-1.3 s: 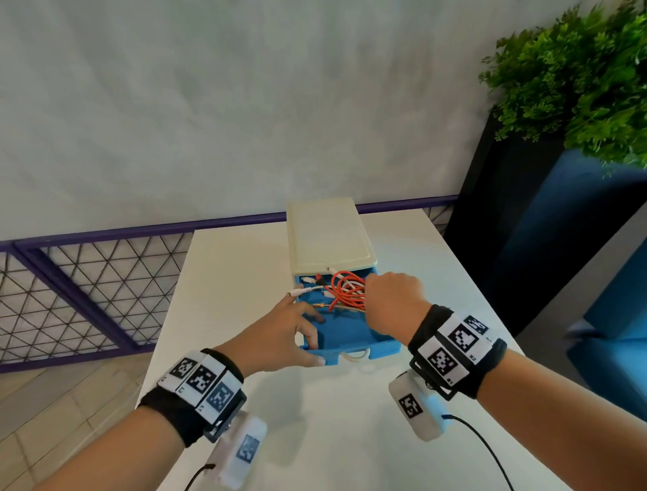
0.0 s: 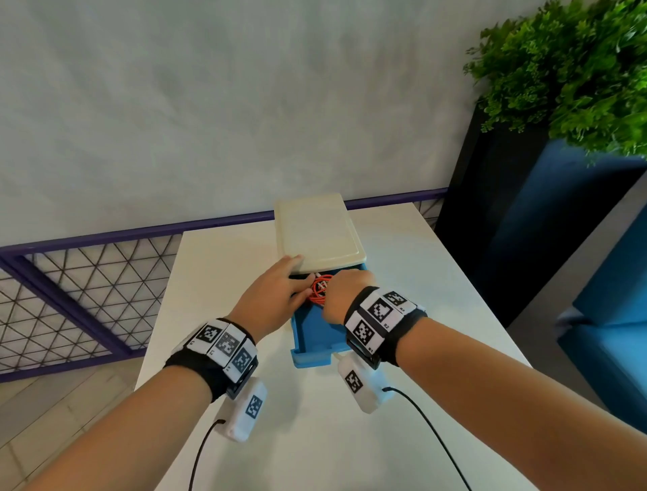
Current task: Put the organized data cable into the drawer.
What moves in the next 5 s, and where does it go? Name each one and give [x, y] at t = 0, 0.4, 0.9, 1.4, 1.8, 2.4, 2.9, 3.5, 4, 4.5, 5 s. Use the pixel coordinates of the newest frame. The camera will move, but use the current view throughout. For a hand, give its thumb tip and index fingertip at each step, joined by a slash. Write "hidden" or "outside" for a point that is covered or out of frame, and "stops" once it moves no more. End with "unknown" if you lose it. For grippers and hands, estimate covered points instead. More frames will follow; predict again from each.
left hand: [308, 290]/[315, 279] [312, 281]/[314, 279] [302, 283]/[290, 299] [277, 272]/[308, 249] [303, 274]/[306, 261] [304, 269]/[307, 264] [297, 264]/[305, 264] [299, 266]/[305, 267] [307, 280]/[307, 263] [279, 271]/[306, 267] [321, 303]/[309, 265]
right hand: [324, 299]/[337, 286] [322, 313]/[318, 283] [326, 311]/[319, 302] [337, 305]/[328, 290] [332, 306]/[325, 289] [323, 317]/[316, 275] [325, 362]/[313, 286] [338, 294]/[322, 279] [330, 301]/[316, 302] [319, 349]/[307, 289] [318, 336]/[309, 260]

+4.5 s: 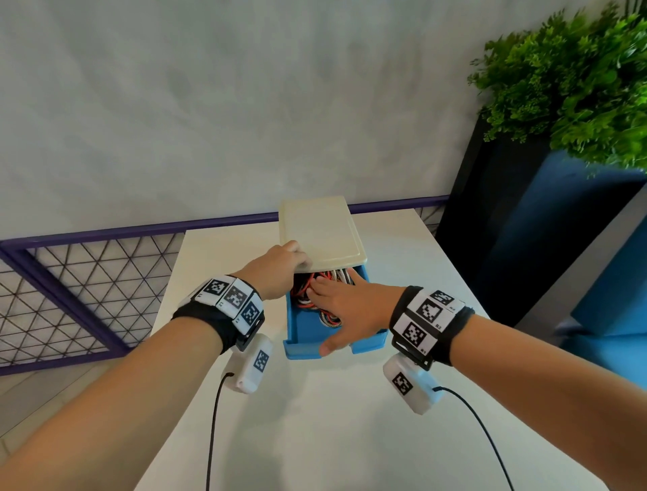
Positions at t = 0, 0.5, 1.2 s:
blue plastic drawer: [330, 317] [325, 312] [314, 278]
left hand: [281, 271]/[308, 268] [322, 303]/[311, 266] [294, 268]/[305, 258]
right hand: [319, 349]/[309, 290] [318, 336]/[311, 261] [316, 285]/[324, 264]

